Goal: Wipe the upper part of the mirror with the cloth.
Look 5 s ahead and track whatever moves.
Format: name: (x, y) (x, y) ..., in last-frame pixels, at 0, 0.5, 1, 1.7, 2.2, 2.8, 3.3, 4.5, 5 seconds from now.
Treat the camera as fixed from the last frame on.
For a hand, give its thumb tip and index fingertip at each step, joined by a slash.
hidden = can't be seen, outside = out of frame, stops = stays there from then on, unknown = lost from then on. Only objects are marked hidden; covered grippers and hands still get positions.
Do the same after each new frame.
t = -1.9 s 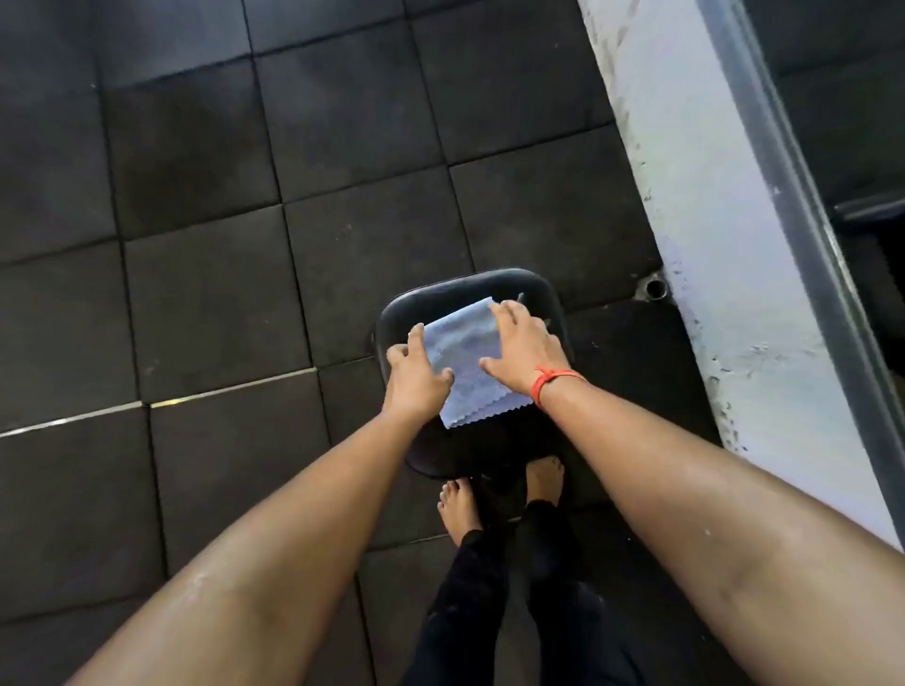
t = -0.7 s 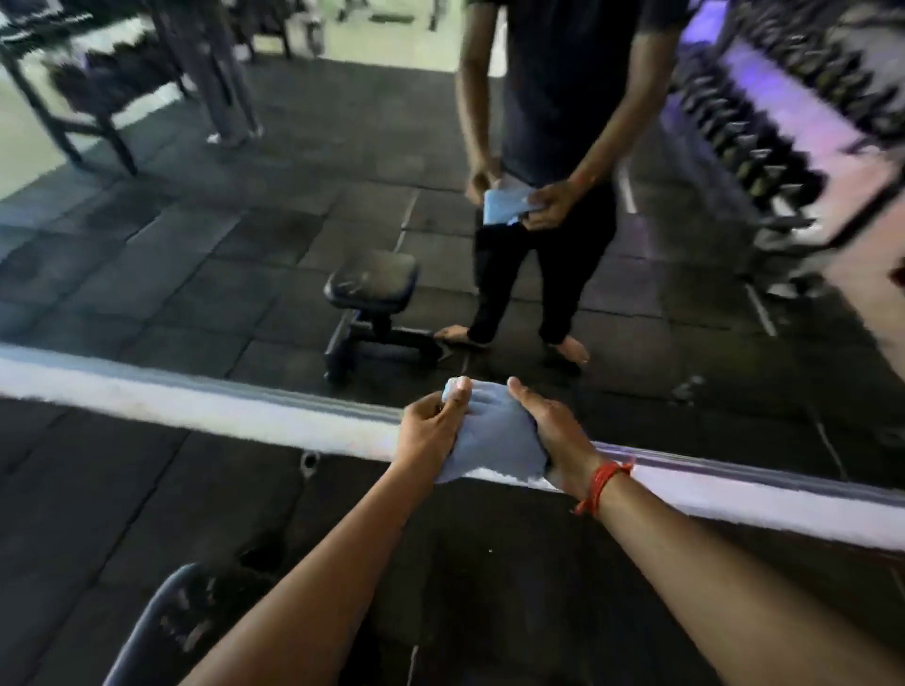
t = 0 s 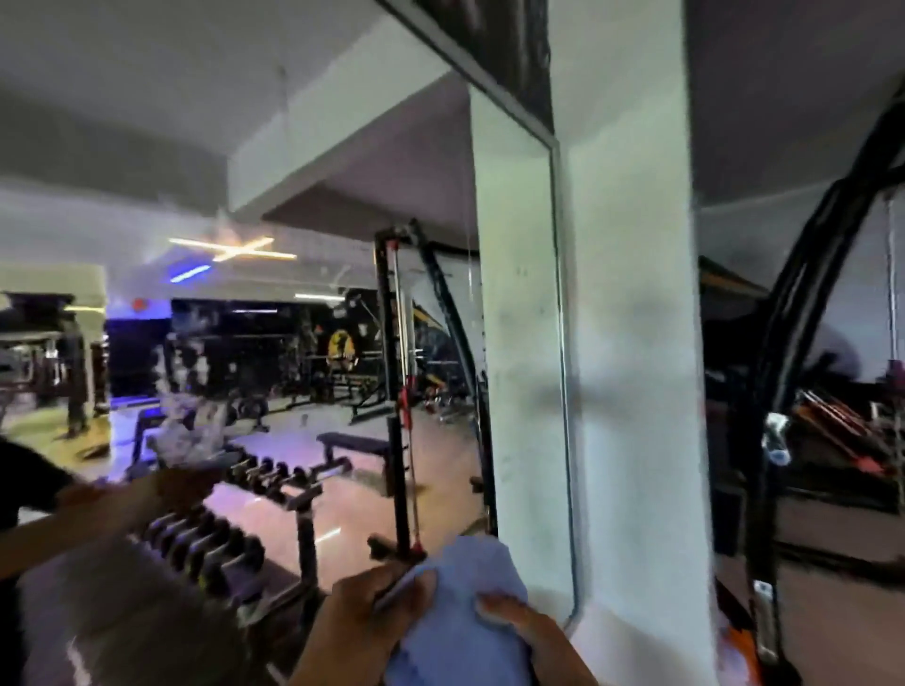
light blue cleaning cloth: (461, 615) (566, 339) (597, 278) (545, 258) (556, 251) (549, 228) (547, 223) (562, 238) (556, 231)
left hand: (436, 563)/(428, 579) (545, 322)/(547, 318) (554, 272)/(553, 264) (521, 249)/(508, 242) (538, 239)/(522, 220) (537, 233)/(532, 216) (530, 228)/(532, 212) stops

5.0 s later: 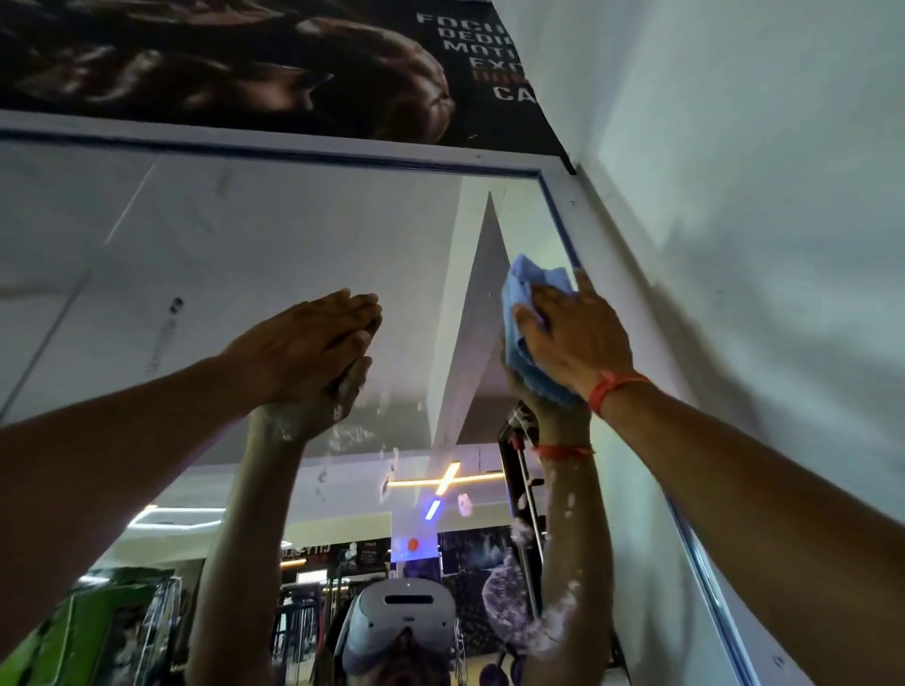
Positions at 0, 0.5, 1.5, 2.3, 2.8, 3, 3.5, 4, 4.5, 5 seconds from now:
light blue cleaning cloth: (544, 314) (517, 326) (360, 454) (280, 466) (320, 502) (397, 440) (303, 544) (426, 469) (477, 473) (426, 463)
left hand: (362, 328)/(373, 297) (360, 330)/(370, 298) (256, 408)/(273, 364) (194, 421)/(248, 381) (188, 447)/(243, 389) (195, 445)/(248, 390) (212, 448)/(256, 395) (245, 458)/(285, 402) (297, 450)/(329, 396) (283, 440)/(312, 392)
right hand: (524, 295)/(530, 290) (471, 322)/(483, 330) (318, 485)/(316, 429) (234, 495)/(231, 432) (296, 528)/(276, 466) (343, 450)/(355, 405) (256, 608)/(244, 543) (418, 479)/(396, 427) (444, 477)/(442, 421) (398, 485)/(406, 411)

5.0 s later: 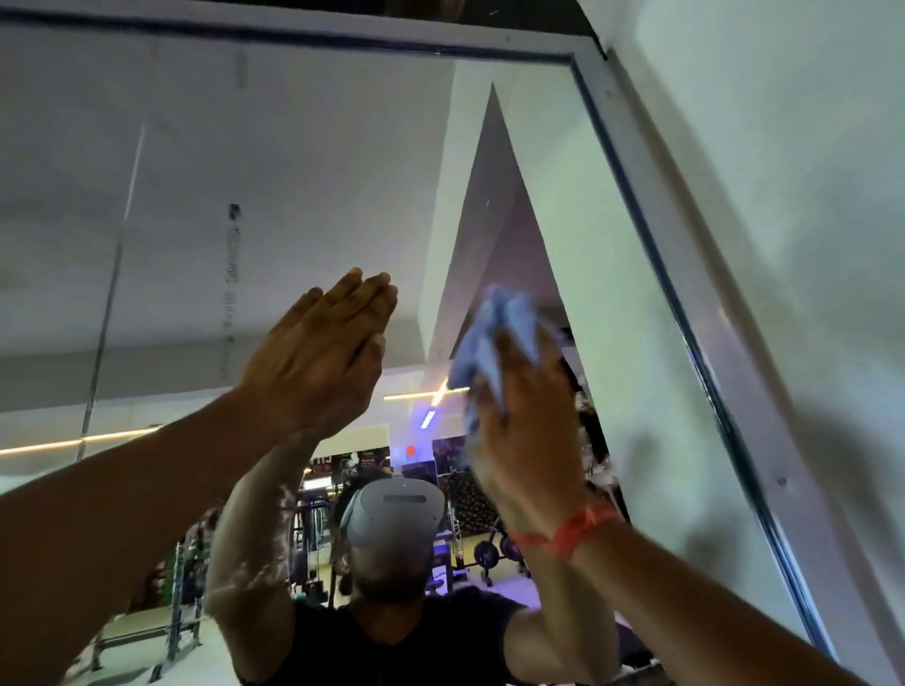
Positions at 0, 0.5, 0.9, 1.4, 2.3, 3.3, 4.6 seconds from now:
light blue cleaning cloth: (509, 347) (449, 330) (526, 265) (462, 231) (114, 209) (286, 186) (196, 511)
left hand: (376, 334)/(386, 293) (333, 304)/(342, 262) (312, 271)/(317, 229) (235, 217)/(234, 171) (56, 211)/(66, 162) (89, 236)/(103, 193) (93, 367)/(134, 311)
right hand: (483, 367)/(489, 303) (406, 354)/(408, 294) (508, 276)/(497, 242) (441, 247)/(435, 214) (67, 239)/(87, 195) (236, 210)/(258, 179) (176, 577)/(137, 518)

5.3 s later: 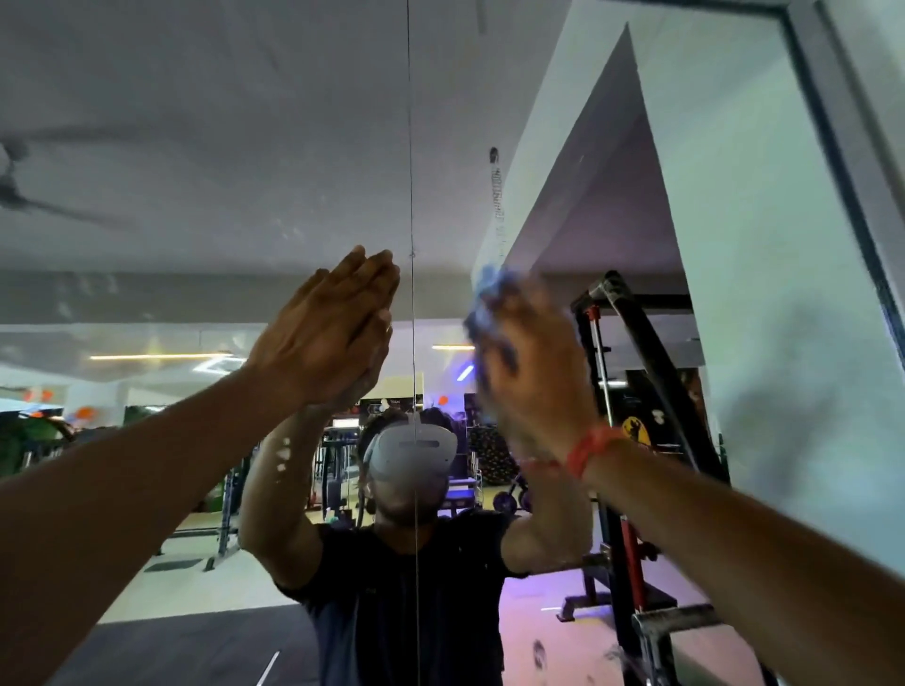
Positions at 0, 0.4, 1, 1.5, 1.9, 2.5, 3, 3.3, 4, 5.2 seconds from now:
light blue cleaning cloth: (502, 314) (528, 338) (513, 430) (542, 380) (622, 403) (559, 498) (603, 461) (669, 451) (808, 363) (770, 352)
left hand: (381, 310)/(390, 266) (391, 345)/(402, 294) (416, 378)/(428, 326) (430, 388)/(443, 335) (447, 403)/(457, 352) (473, 423)/(484, 372) (500, 429)/(519, 378) (567, 435)/(574, 395) (717, 376)/(710, 336) (670, 356)/(670, 312)
right hand: (485, 331)/(477, 299) (503, 365)/(497, 322) (509, 467)/(480, 426) (553, 402)/(531, 355) (612, 424)/(591, 380) (534, 532)/(510, 487) (594, 489)/(564, 449) (641, 464)/(649, 423) (809, 373)/(799, 336) (771, 370)/(748, 342)

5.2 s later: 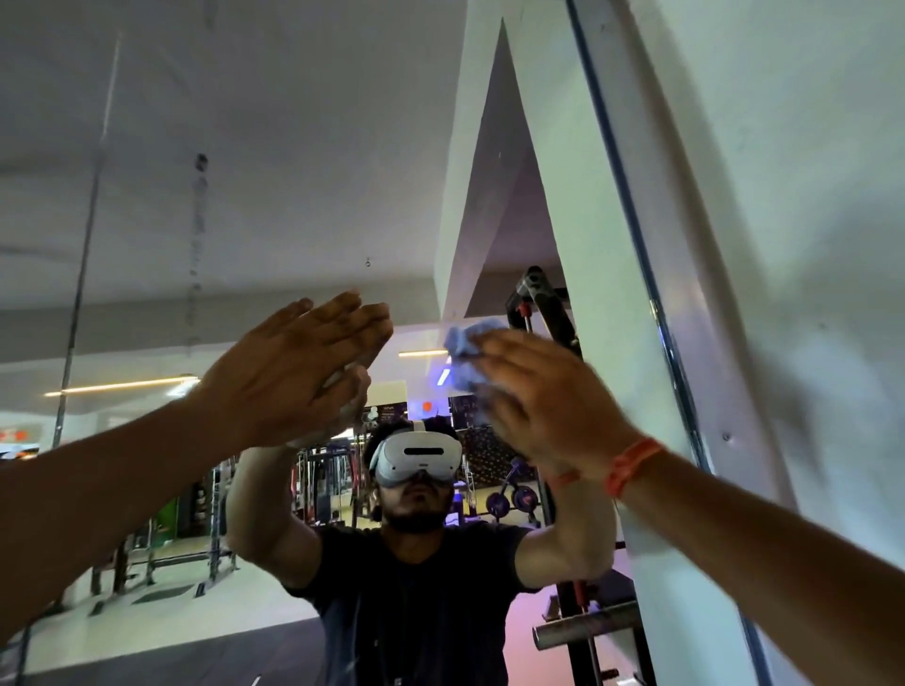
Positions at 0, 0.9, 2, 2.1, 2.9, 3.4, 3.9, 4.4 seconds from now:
light blue cleaning cloth: (484, 356) (568, 386) (560, 410) (568, 358) (537, 257) (521, 210) (541, 244) (496, 243)
left hand: (357, 371)/(381, 321) (488, 369)/(507, 322) (457, 381)/(488, 337) (453, 376)/(487, 334) (419, 246)/(435, 197) (385, 248)/(408, 197) (372, 253)/(397, 202) (320, 255)/(342, 208)
right hand: (479, 377)/(467, 347) (581, 407)/(555, 371) (547, 450)/(522, 414) (568, 382)/(543, 352) (511, 280)/(494, 253) (491, 219)/(482, 176) (523, 264)/(498, 220) (471, 258)/(457, 222)

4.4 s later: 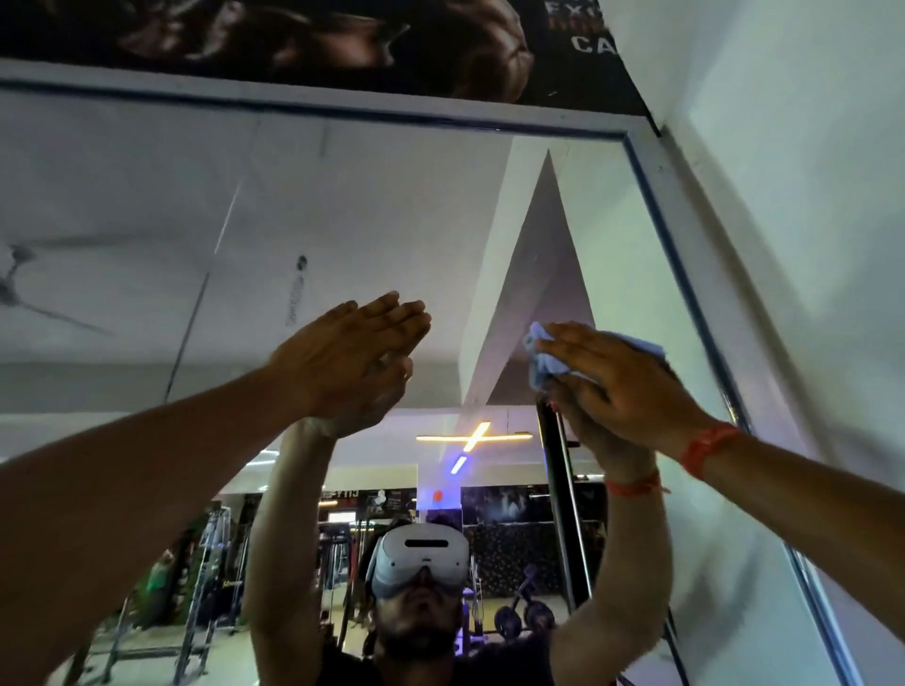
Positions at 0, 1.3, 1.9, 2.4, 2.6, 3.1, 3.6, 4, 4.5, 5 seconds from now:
light blue cleaning cloth: (580, 356) (193, 416) (289, 358) (212, 333) (34, 436) (101, 321) (139, 271) (182, 228) (139, 202) outside
left hand: (408, 357)/(427, 311) (135, 335)/(195, 293) (109, 343)/(168, 301) outside/(64, 304) outside/(13, 315) outside outside outside outside outside
right hand: (554, 369)/(538, 332) (141, 429)/(146, 383) (267, 365)/(257, 318) (173, 329)/(186, 289) outside (66, 308)/(96, 269) (99, 257)/(130, 239) (150, 214)/(171, 191) (110, 198)/(122, 163) outside

